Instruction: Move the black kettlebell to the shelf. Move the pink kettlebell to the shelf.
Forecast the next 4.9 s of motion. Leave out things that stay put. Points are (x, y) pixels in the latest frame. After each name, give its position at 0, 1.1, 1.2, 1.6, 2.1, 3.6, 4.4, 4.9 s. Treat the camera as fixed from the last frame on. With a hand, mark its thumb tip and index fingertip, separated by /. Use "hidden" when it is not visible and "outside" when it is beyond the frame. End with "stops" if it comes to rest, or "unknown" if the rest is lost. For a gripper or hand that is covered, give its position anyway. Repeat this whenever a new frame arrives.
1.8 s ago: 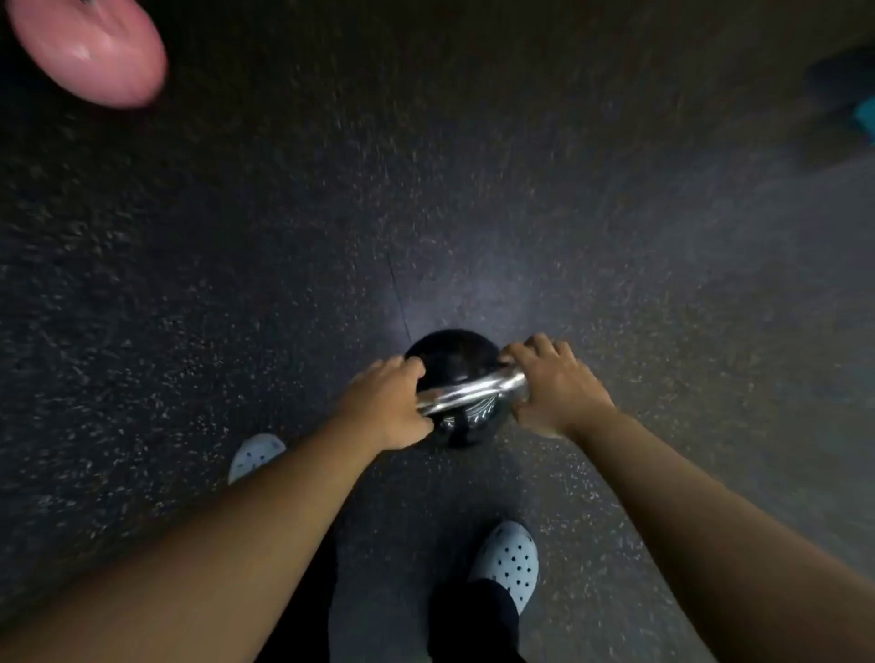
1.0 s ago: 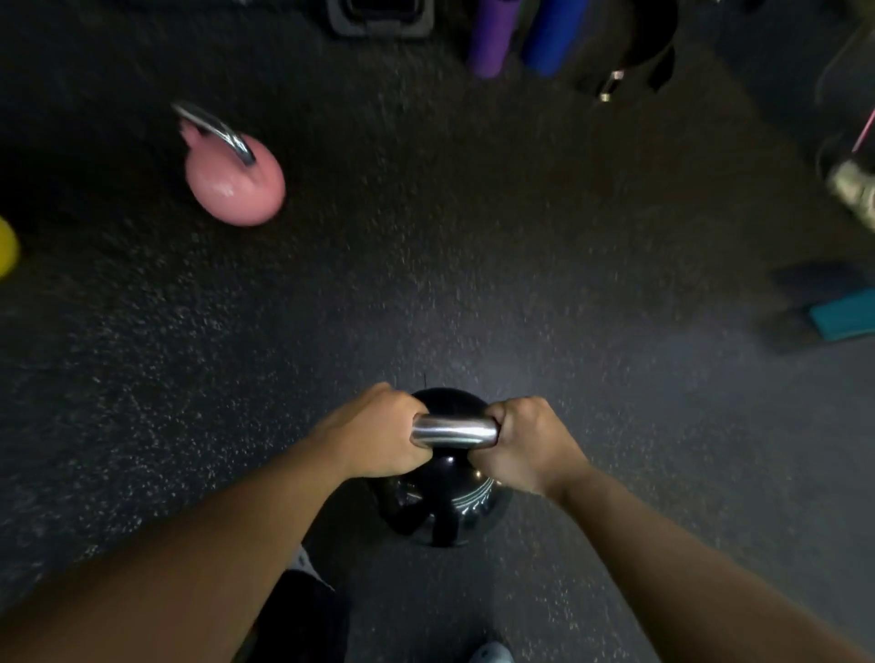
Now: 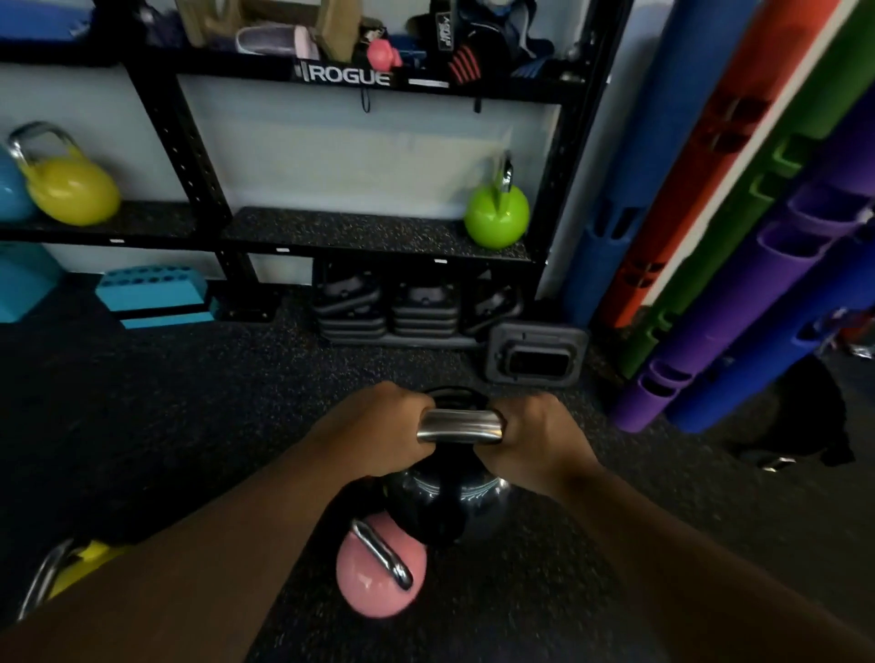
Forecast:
black kettlebell: (448, 476) (418, 230) (417, 218) (419, 213) (418, 213) hidden hidden (424, 206)
pink kettlebell: (380, 565) hidden hidden hidden hidden (384, 569) (392, 512) (347, 340)
left hand: (429, 436)/(426, 433) (405, 192)/(407, 188) (405, 184)/(408, 181) (408, 174)/(408, 171) (410, 176)/(409, 163) (337, 512)/(359, 506) (370, 455)/(367, 454) (311, 283)/(310, 283)
right hand: (487, 439)/(496, 442) (431, 190)/(426, 181) (429, 183)/(426, 176) (431, 175)/(431, 173) (430, 177)/(431, 167) (382, 532)/(395, 532) (393, 450)/(395, 450) (327, 275)/(336, 283)

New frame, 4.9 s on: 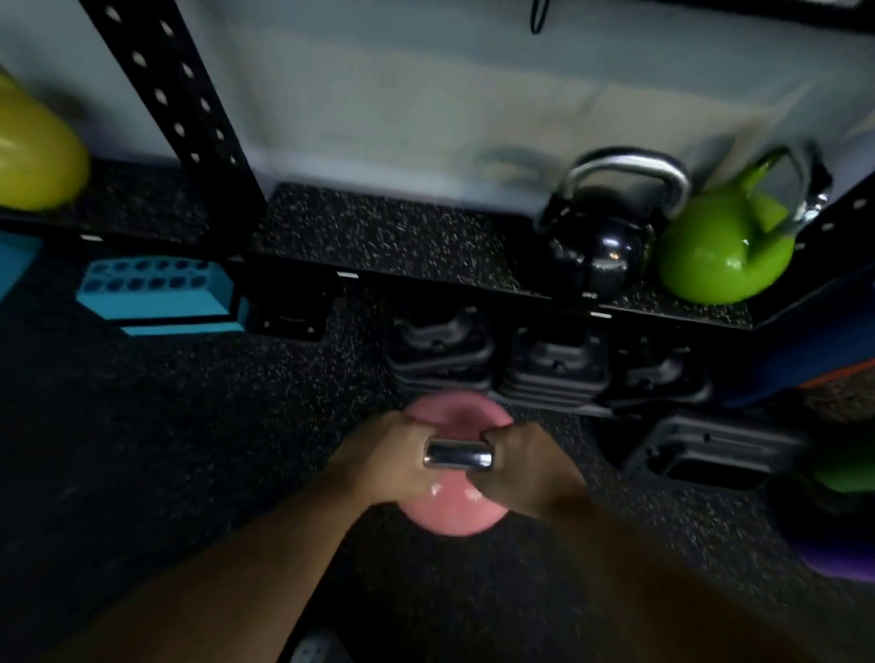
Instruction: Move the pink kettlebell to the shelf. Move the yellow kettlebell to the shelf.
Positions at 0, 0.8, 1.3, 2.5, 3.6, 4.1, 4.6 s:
pink kettlebell: (455, 463) (381, 201) (389, 199) hidden hidden (379, 197) (379, 197)
left hand: (434, 458)/(428, 446) (359, 149)/(355, 137) (368, 122)/(373, 114) outside outside outside outside
right hand: (468, 448)/(478, 447) (392, 148)/(396, 143) (407, 123)/(408, 117) outside outside outside outside

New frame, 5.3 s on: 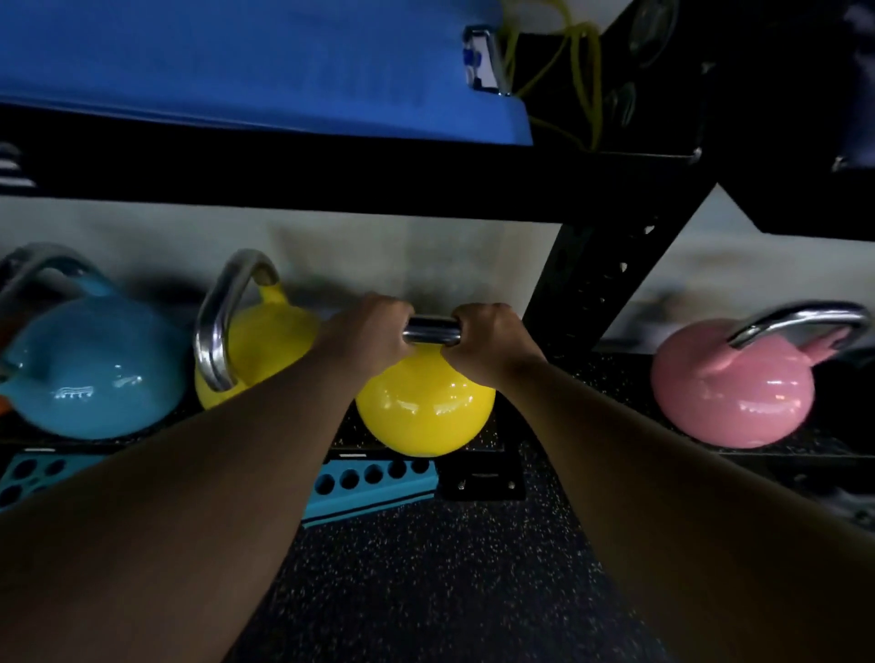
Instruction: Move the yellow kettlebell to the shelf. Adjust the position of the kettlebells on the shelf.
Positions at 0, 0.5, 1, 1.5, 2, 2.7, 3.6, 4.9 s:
left hand: (408, 339)/(403, 330) (418, 318)/(409, 307) (437, 359)/(450, 301) (686, 456)/(700, 431) outside outside outside outside
right hand: (456, 344)/(448, 337) (460, 323)/(454, 310) (485, 369)/(486, 301) (797, 474)/(766, 432) outside outside outside outside

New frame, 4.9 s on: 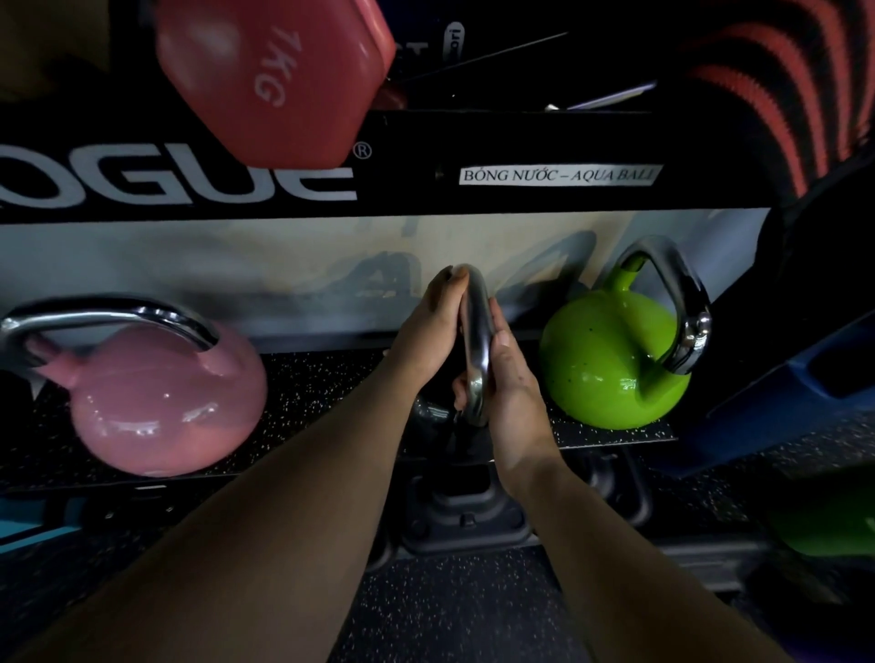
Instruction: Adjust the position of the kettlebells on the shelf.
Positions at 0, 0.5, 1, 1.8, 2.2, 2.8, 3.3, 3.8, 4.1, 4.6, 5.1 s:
pink kettlebell: (164, 394) (164, 394) (164, 394) (131, 405) (126, 401) (129, 400) (132, 397) (124, 391) stops
left hand: (462, 268)/(468, 274) (425, 318)/(406, 294) (75, 301)/outside (22, 282)/(59, 276) (8, 265)/(105, 290) (2, 265)/(91, 272) (12, 270)/(84, 276) outside outside outside outside
right hand: (498, 334)/(486, 298) (481, 330)/(492, 284) (138, 305)/(179, 262) (13, 339)/(26, 314) (7, 329)/(33, 298) outside/(27, 297) outside/(26, 298) (47, 388)/(66, 369) outside outside outside

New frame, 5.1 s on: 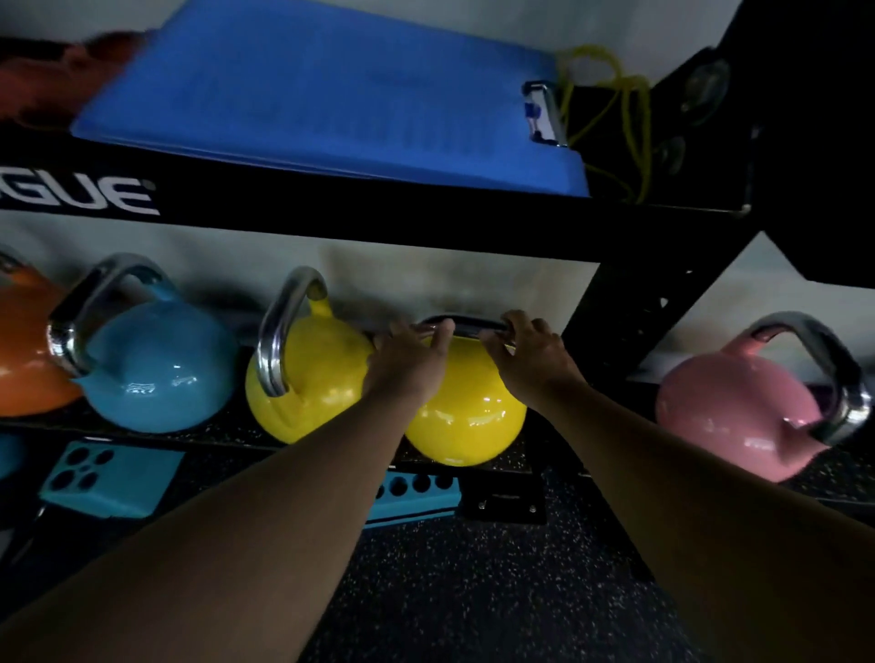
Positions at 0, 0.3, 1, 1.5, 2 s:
left hand: (449, 317)/(396, 314) (451, 310)/(408, 298) (452, 288)/(440, 283) (470, 286)/(478, 294) (465, 290)/(477, 297)
right hand: (481, 333)/(503, 321) (479, 335)/(504, 341) (494, 324)/(474, 320) (481, 336)/(481, 315) (490, 330)/(485, 308)

